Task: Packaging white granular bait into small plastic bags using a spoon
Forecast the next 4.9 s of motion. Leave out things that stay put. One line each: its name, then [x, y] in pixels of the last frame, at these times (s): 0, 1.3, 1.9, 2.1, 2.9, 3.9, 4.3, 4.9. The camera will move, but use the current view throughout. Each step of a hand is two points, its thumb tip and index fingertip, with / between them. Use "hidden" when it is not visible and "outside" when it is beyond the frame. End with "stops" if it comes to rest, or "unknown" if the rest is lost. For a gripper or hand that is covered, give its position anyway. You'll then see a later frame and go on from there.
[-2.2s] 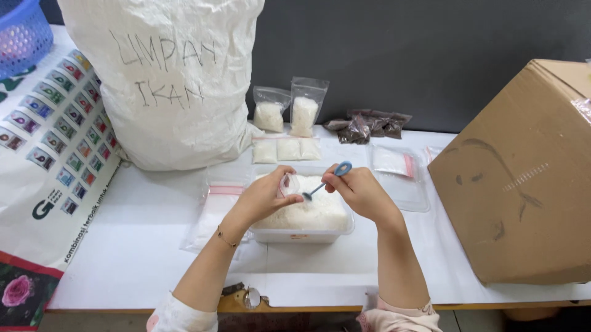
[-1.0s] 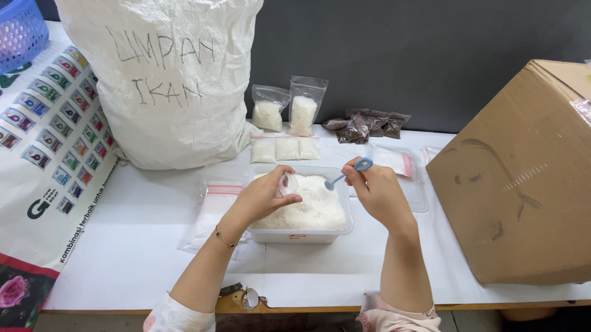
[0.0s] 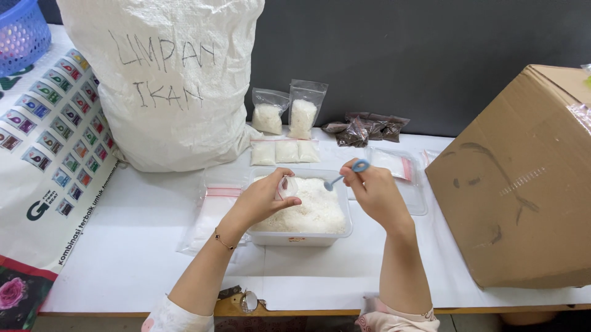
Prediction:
blue plastic spoon: [344, 176] [360, 183] [346, 175] [357, 168] [366, 152] [348, 165] [321, 178] [312, 196]
small clear zip bag: [285, 188] [286, 188] [285, 188] [284, 188] [287, 190] [288, 188] [275, 179] [280, 182]
left hand: [300, 203]/[292, 176] [299, 204]/[290, 177] [299, 204]/[291, 177] [300, 205]/[291, 177] [301, 210]/[291, 178] [300, 208]/[290, 177] [292, 191]/[285, 166] [297, 199]/[289, 171]
right hand: [343, 170]/[343, 178] [362, 169]/[363, 187] [345, 161]/[342, 172] [362, 151]/[356, 162] [388, 136]/[374, 146] [368, 155]/[352, 163] [331, 174]/[323, 178] [312, 189]/[311, 196]

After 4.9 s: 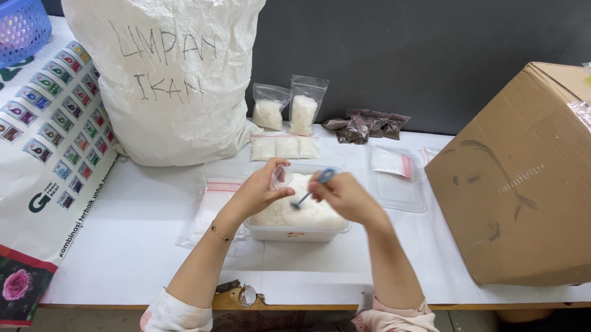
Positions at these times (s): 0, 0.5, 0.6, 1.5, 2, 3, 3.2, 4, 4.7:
blue plastic spoon: [311, 191] [333, 190] [345, 198] [354, 172] [346, 176] [348, 176] [345, 170] [364, 152] [339, 160]
small clear zip bag: [279, 177] [279, 179] [279, 178] [279, 178] [279, 178] [280, 178] [280, 178] [286, 187] [286, 187]
left hand: [296, 194]/[288, 166] [295, 195]/[287, 167] [296, 195]/[288, 167] [295, 193]/[286, 168] [295, 193]/[287, 168] [296, 194]/[288, 167] [296, 194]/[288, 168] [300, 210]/[293, 175] [299, 209]/[291, 173]
right hand: [311, 184]/[310, 191] [333, 186]/[332, 194] [344, 191]/[345, 202] [356, 161]/[351, 176] [346, 167]/[349, 181] [349, 162]/[346, 176] [344, 155]/[342, 167] [383, 133]/[371, 143] [357, 149]/[343, 157]

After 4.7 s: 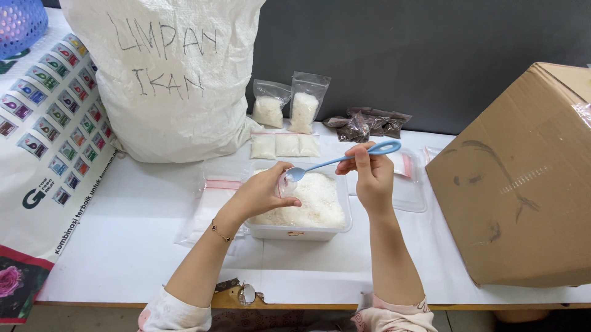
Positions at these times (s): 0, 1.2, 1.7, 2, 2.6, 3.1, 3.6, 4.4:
blue plastic spoon: [342, 159] [345, 168] [310, 204] [333, 179] [312, 188] [320, 180] [356, 158] [368, 164]
small clear zip bag: [287, 184] [274, 171] stops
left hand: [300, 207]/[292, 170] [293, 186]/[286, 160] [294, 189]/[287, 165] stops
right hand: [360, 148]/[346, 156] [350, 157]/[346, 167] [312, 199]/[313, 206] [338, 166]/[335, 178] [314, 184]/[314, 191] [323, 168]/[321, 178] [361, 147]/[358, 158] [378, 149]/[369, 163]

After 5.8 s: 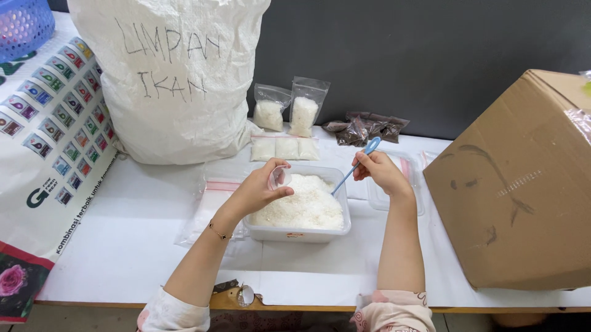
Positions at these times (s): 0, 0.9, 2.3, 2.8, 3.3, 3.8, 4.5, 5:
blue plastic spoon: [353, 170] [368, 152] [341, 157] [340, 161] [341, 166] [388, 178] [377, 211] [341, 196]
left hand: [293, 194]/[287, 169] [299, 206]/[293, 175] [297, 209]/[293, 173] [299, 208]/[292, 173] [298, 209]/[292, 172] [297, 201]/[291, 172] stops
right hand: [357, 153]/[352, 164] [386, 135]/[376, 144] [356, 144]/[346, 153] [357, 148]/[346, 156] [354, 156]/[345, 165] [404, 174]/[389, 179] [381, 211]/[376, 218] [338, 189]/[341, 200]

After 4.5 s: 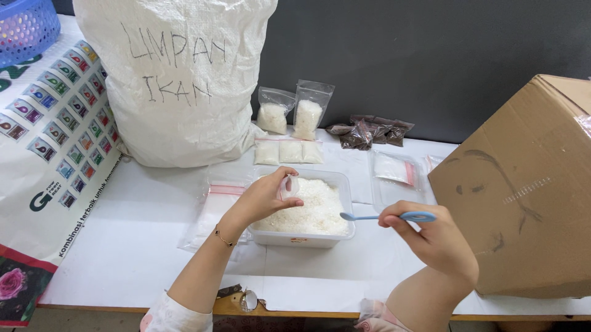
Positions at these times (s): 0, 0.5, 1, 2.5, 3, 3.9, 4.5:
blue plastic spoon: [384, 218] [347, 202] [348, 195] [337, 193] [351, 187] [366, 182] [361, 174]
small clear zip bag: [289, 187] [289, 187] [290, 186] [289, 186] [289, 186] [289, 187] [276, 174]
left hand: [303, 204]/[295, 177] [302, 206]/[296, 176] [301, 204]/[296, 176] [303, 202]/[296, 175] [302, 203]/[295, 175] [302, 207]/[295, 175] [294, 186]/[287, 166]
right hand: [388, 218]/[383, 225] [343, 194]/[347, 205] [342, 184]/[347, 199] [334, 184]/[336, 195] [354, 182]/[352, 191] [368, 169]/[365, 184] [366, 158]/[360, 170]

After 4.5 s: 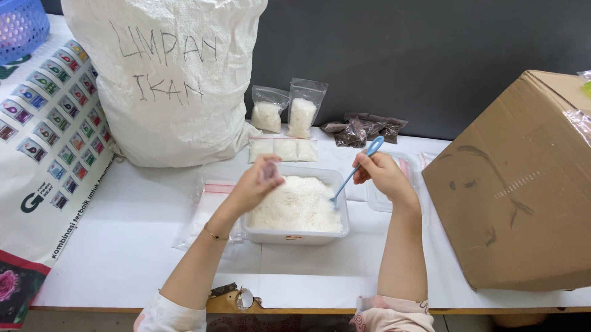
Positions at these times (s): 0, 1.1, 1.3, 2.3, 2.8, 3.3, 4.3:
blue plastic spoon: [355, 171] [343, 164] [339, 166] [323, 194] [351, 172] [348, 181] [366, 153]
small clear zip bag: [270, 172] [284, 188] [283, 188] [255, 167] [266, 169] [282, 184] [283, 188]
left hand: [287, 183]/[281, 163] [296, 212]/[293, 175] [296, 211]/[292, 175] [248, 158]/[257, 145] [286, 182]/[276, 157] [297, 205]/[291, 164] [297, 212]/[293, 173]
right hand: [359, 155]/[353, 167] [364, 148]/[350, 158] [355, 155]/[342, 163] [326, 181]/[327, 194] [352, 160]/[349, 176] [348, 169]/[349, 182] [386, 134]/[374, 144]

